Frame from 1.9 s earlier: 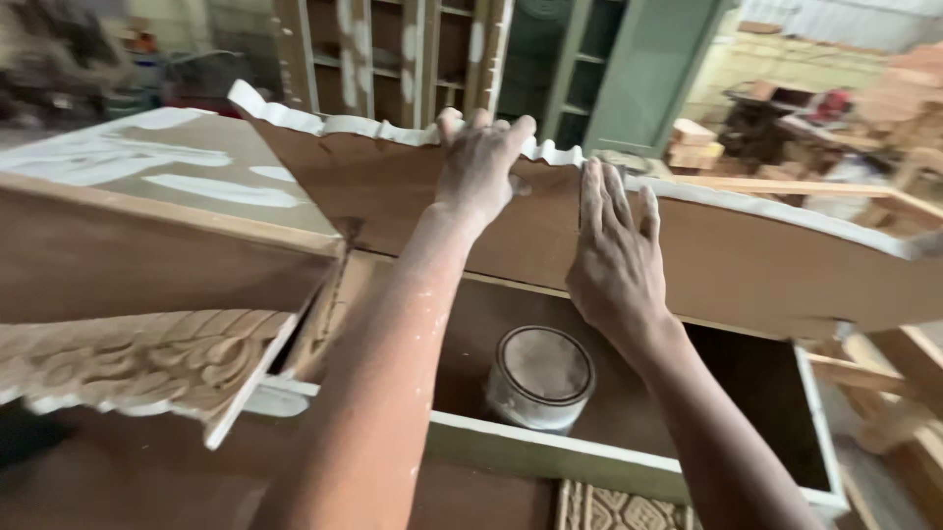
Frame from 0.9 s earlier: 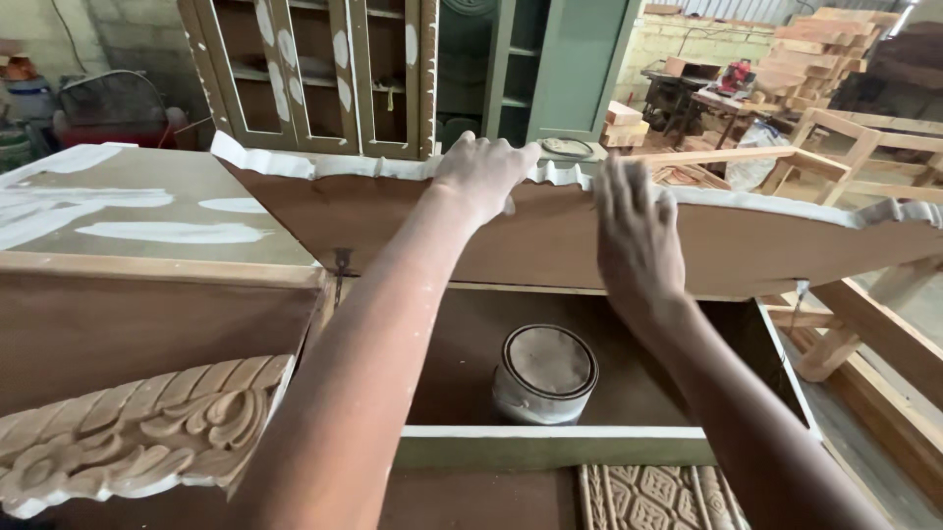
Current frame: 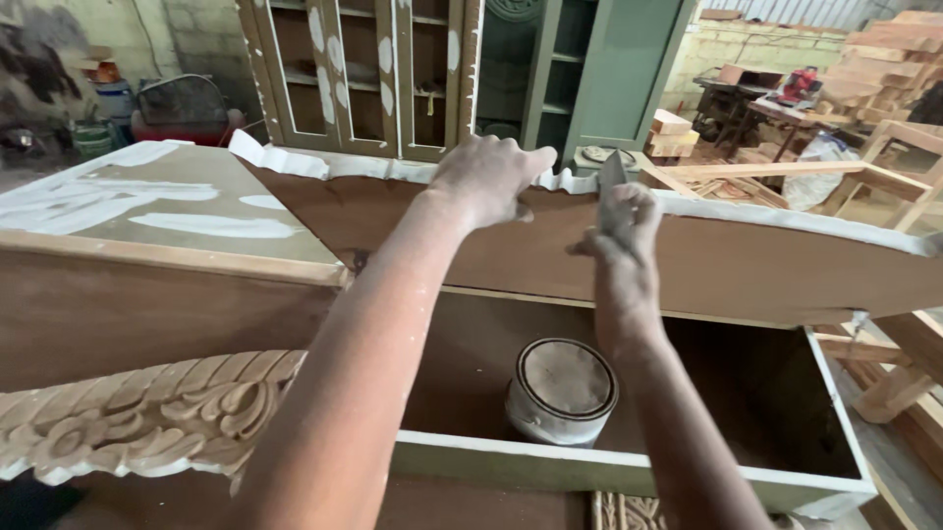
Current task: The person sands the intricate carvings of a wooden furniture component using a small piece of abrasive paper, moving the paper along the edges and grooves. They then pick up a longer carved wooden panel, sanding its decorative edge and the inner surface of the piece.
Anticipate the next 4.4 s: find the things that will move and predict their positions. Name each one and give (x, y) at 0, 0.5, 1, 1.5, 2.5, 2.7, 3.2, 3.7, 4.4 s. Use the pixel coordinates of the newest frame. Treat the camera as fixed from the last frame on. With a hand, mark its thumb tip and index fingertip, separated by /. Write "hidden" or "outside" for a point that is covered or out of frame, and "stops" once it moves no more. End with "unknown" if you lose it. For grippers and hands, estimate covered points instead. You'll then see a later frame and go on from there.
small gray piece of sandpaper: (611, 191) (595, 165) (587, 240) (615, 252) (578, 180) (567, 187) (590, 253) (595, 161) (582, 184)
hinged brown wooden panel with white scalloped edge: (567, 243) (560, 245) (558, 246) (559, 250) (542, 247) stops
right hand: (591, 236)/(617, 181) (591, 216)/(587, 153) (614, 296)/(603, 238) (599, 311)/(610, 240) (592, 211)/(570, 154) (581, 222)/(564, 157) (623, 275)/(584, 213) (591, 200)/(581, 131) (604, 223)/(581, 158)

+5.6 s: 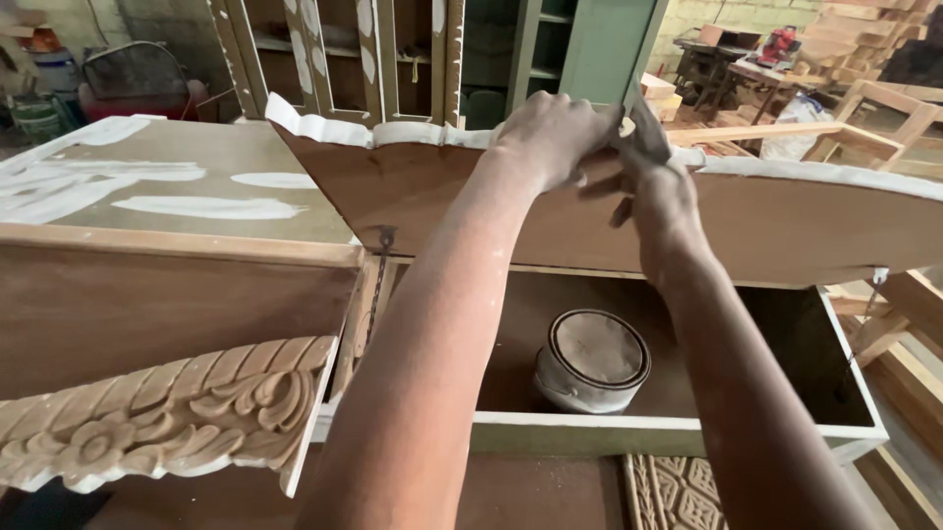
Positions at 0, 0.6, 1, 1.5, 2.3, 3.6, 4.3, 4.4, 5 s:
small gray piece of sandpaper: (639, 121) (708, 187) (636, 226) (630, 125) (637, 118) (635, 146) (629, 123) (630, 88) (650, 132)
hinged brown wooden panel with white scalloped edge: (611, 218) (620, 211) (612, 212) (613, 216) (624, 212) (597, 213) (588, 209) (580, 213) (590, 209)
left hand: (586, 164)/(599, 121) (580, 177)/(594, 119) (575, 172)/(592, 118) (579, 174)/(595, 116) (586, 182)/(590, 131) (559, 189)/(538, 131) (558, 179)/(544, 121) (554, 181)/(540, 125) (561, 179)/(543, 118)
right hand: (625, 174)/(636, 109) (706, 200)/(708, 143) (627, 275)/(635, 184) (637, 180)/(642, 107) (639, 188)/(649, 109) (653, 185)/(638, 113) (677, 192)/(625, 122) (650, 164)/(618, 78) (663, 260)/(665, 194)

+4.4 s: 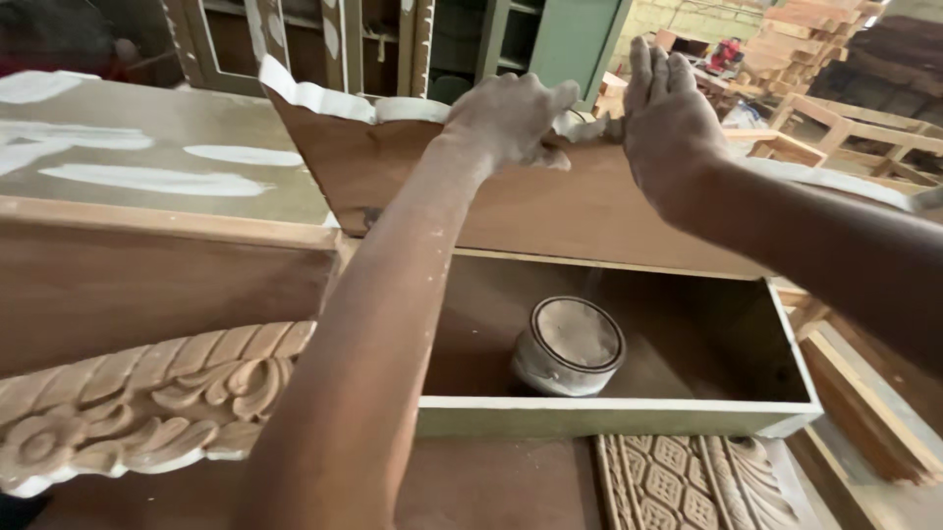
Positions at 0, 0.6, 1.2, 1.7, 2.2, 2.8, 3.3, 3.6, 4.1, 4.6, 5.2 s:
small gray piece of sandpaper: (648, 77) (664, 122) (680, 167) (692, 94) (636, 105) (624, 119) (654, 100) (686, 180) (637, 110) (653, 118) (643, 102)
hinged brown wooden panel with white scalloped edge: (586, 200) (596, 197) (591, 198) (595, 203) (608, 205) (611, 198) (611, 199) (606, 201) (606, 206) (598, 198) (597, 200)
left hand: (563, 167)/(550, 109) (569, 165)/(554, 102) (568, 168)/(551, 112) (566, 172)/(550, 114) (574, 174)/(560, 114) (572, 170)/(559, 107) (574, 176)/(561, 112) (573, 173)/(565, 112) (580, 174)/(570, 107) (573, 165)/(554, 106) (571, 170)/(550, 111)
right hand: (662, 153)/(637, 66) (671, 247)/(673, 183) (698, 179)/(687, 107) (735, 165)/(707, 123) (609, 159)/(626, 121) (608, 183)/(643, 100) (651, 177)/(660, 94) (649, 246)/(691, 198) (621, 172)/(637, 125) (651, 187)/(663, 91) (652, 145)/(639, 89)

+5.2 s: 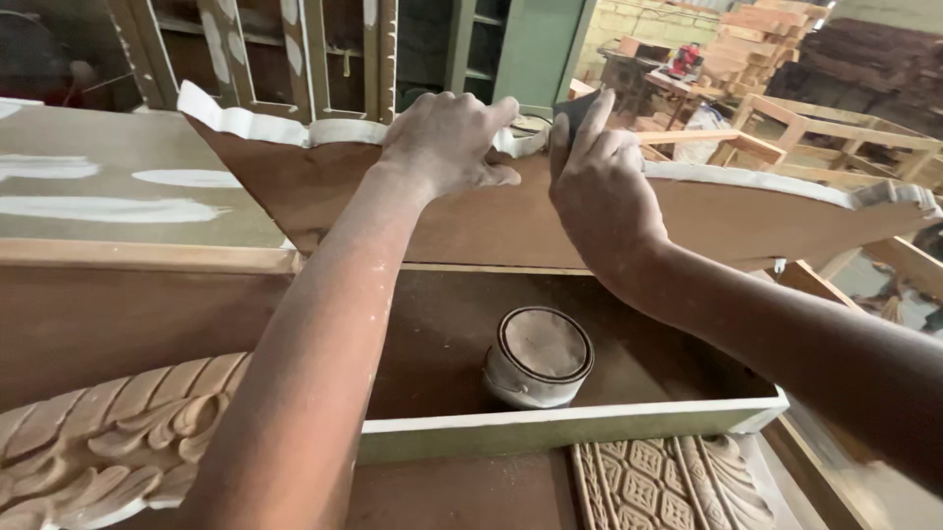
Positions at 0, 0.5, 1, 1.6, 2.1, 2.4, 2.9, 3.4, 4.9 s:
small gray piece of sandpaper: (578, 118) (563, 117) (604, 102) (601, 117) (558, 139) (553, 117) (553, 182) (553, 195) (566, 36)
left hand: (514, 186)/(489, 129) (512, 185)/(490, 126) (512, 189)/(493, 127) (514, 187)/(491, 132) (515, 196)/(493, 137) (514, 191)/(495, 138) (510, 187)/(494, 131) (514, 192)/(497, 128) (490, 182)/(499, 102)
right hand: (591, 159)/(572, 105) (584, 147)/(571, 94) (631, 163)/(617, 109) (640, 180)/(592, 109) (513, 160)/(551, 124) (526, 156)/(553, 115) (544, 242)/(552, 183) (550, 248)/(555, 180) (577, 69)/outside

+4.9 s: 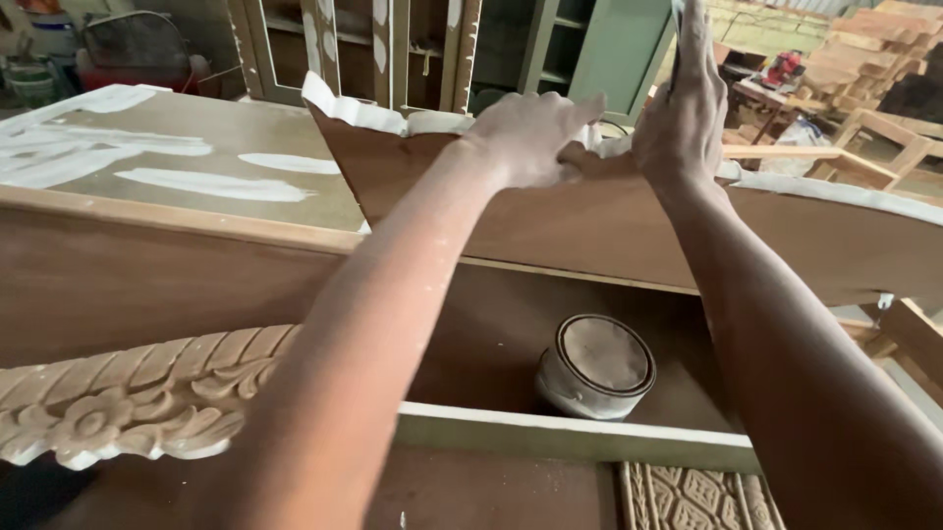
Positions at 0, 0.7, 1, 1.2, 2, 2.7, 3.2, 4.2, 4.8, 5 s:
small gray piece of sandpaper: (676, 37) (643, 110) (632, 121) (642, 101) (624, 102) (654, 98) (635, 131) (637, 189) (647, 106) (609, 219)
hinged brown wooden panel with white scalloped edge: (626, 221) (601, 213) (594, 211) (602, 219) (584, 208) (580, 211) (588, 211) (592, 213) (592, 208) (585, 208)
left hand: (578, 182)/(598, 102) (485, 181)/(476, 136) (479, 179)/(475, 129) (485, 181)/(478, 131) stops
right hand: (684, 71)/outside (635, 197)/(620, 111) (624, 200)/(614, 115) (628, 183)/(617, 97) (611, 184)/(610, 104) (638, 180)/(641, 93) (631, 212)/(614, 132) (627, 239)/(619, 157) (613, 182)/(616, 111) (618, 250)/(602, 182)

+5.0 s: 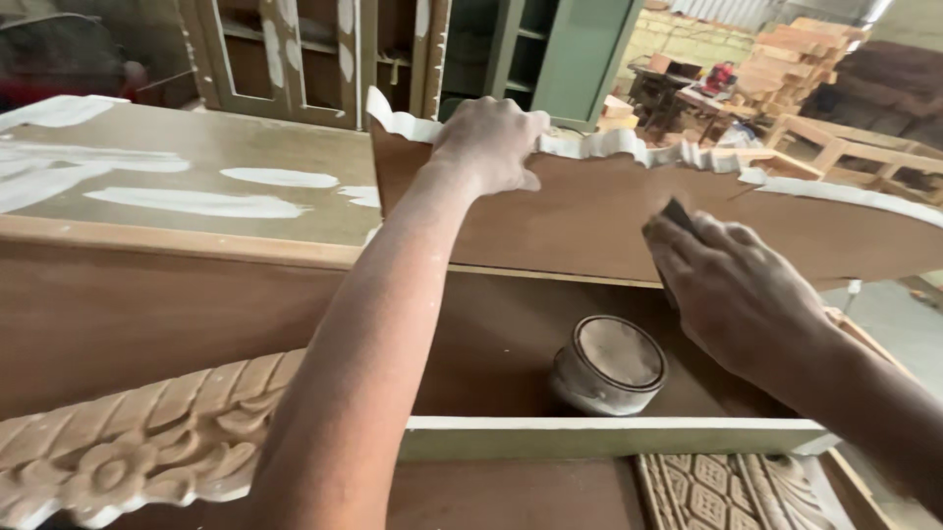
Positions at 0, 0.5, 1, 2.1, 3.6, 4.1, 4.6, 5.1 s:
small gray piece of sandpaper: (673, 228) (681, 139) (716, 175) (682, 207) (639, 241) (668, 130) (676, 109) (675, 175)
hinged brown wooden panel with white scalloped edge: (637, 218) (642, 217) (645, 218) (642, 221) (664, 220) (644, 218) stops
right hand: (684, 257)/(666, 194) (679, 206)/(669, 145) (704, 209)/(660, 186) (678, 266)/(679, 176) (638, 263)/(612, 224) (652, 177)/(649, 112) (659, 176)/(650, 108) (680, 236)/(662, 175)

